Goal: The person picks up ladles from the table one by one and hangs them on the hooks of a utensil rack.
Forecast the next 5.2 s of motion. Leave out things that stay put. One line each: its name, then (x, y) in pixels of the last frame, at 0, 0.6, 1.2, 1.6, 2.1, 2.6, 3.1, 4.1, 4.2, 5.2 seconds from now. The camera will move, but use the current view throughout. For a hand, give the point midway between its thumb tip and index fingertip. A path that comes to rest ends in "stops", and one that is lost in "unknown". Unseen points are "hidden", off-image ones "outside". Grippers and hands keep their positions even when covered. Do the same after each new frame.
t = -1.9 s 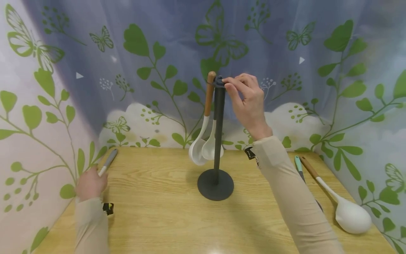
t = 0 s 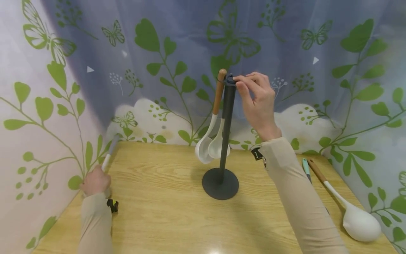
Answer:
white ladle with grey handle: (105, 164) (106, 153) (116, 144) (125, 137) (137, 131) (158, 128) (172, 127) (187, 127) (187, 127) (193, 131)
left hand: (109, 170) (111, 157) (120, 148) (130, 143) (143, 140) (161, 137) (172, 134) (186, 136) (187, 136) (192, 139)

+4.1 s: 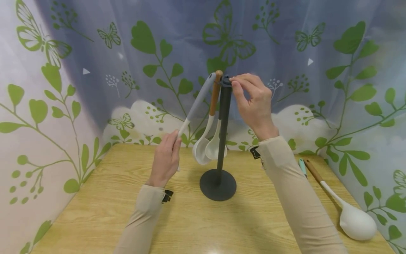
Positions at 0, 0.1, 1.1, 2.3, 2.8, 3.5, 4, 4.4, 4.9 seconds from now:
white ladle with grey handle: (183, 128) (184, 128) (190, 133) (196, 132) stops
left hand: (182, 138) (183, 138) (189, 140) (194, 140) (197, 127) (209, 98) (222, 85) (227, 79) (227, 81)
right hand: (230, 84) (230, 84) (230, 83) (230, 84) (230, 84) (235, 82) (247, 88) (246, 100) (250, 118)

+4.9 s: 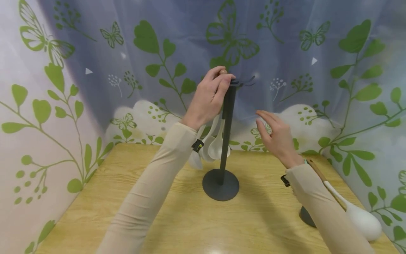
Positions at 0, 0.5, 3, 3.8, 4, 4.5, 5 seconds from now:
black ladle with mint handle: (307, 214) (307, 214) hidden (298, 175) (294, 171) (285, 157) (278, 140)
right hand: (254, 118) (268, 130) unknown

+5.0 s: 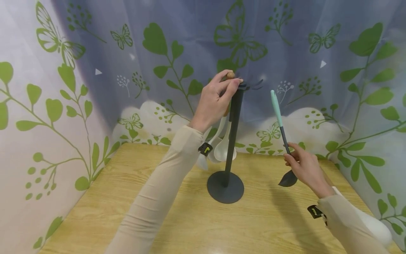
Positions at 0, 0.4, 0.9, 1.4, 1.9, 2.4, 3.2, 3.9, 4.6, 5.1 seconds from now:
black ladle with mint handle: (285, 143) (280, 132) (274, 129) (270, 125) (267, 124) (269, 120) (260, 121) (248, 126) stops
right hand: (280, 148) (275, 140) (270, 136) (265, 133) (263, 132) (264, 126) (255, 127) (241, 135) (239, 138) (248, 141)

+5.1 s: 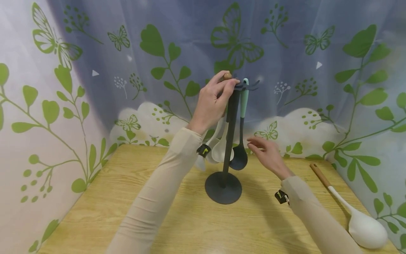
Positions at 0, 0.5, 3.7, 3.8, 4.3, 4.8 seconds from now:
white ladle with wooden handle: (340, 199) (340, 199) (335, 197) (331, 193) (314, 172) (301, 160)
right hand: (245, 142) (264, 150) (331, 195) (328, 192) (311, 173) (299, 162)

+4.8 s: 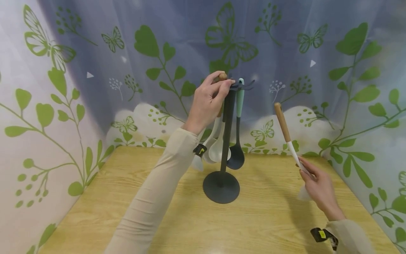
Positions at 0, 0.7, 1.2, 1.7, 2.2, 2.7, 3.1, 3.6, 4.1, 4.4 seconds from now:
white ladle with wooden handle: (296, 157) (284, 146) (281, 141) (274, 134) (269, 131) (268, 131) (265, 131) (261, 133) (259, 135) (254, 135)
right hand: (295, 160) (284, 152) (281, 147) (275, 142) (270, 141) (268, 141) (267, 142) (263, 143) (261, 144) (255, 146)

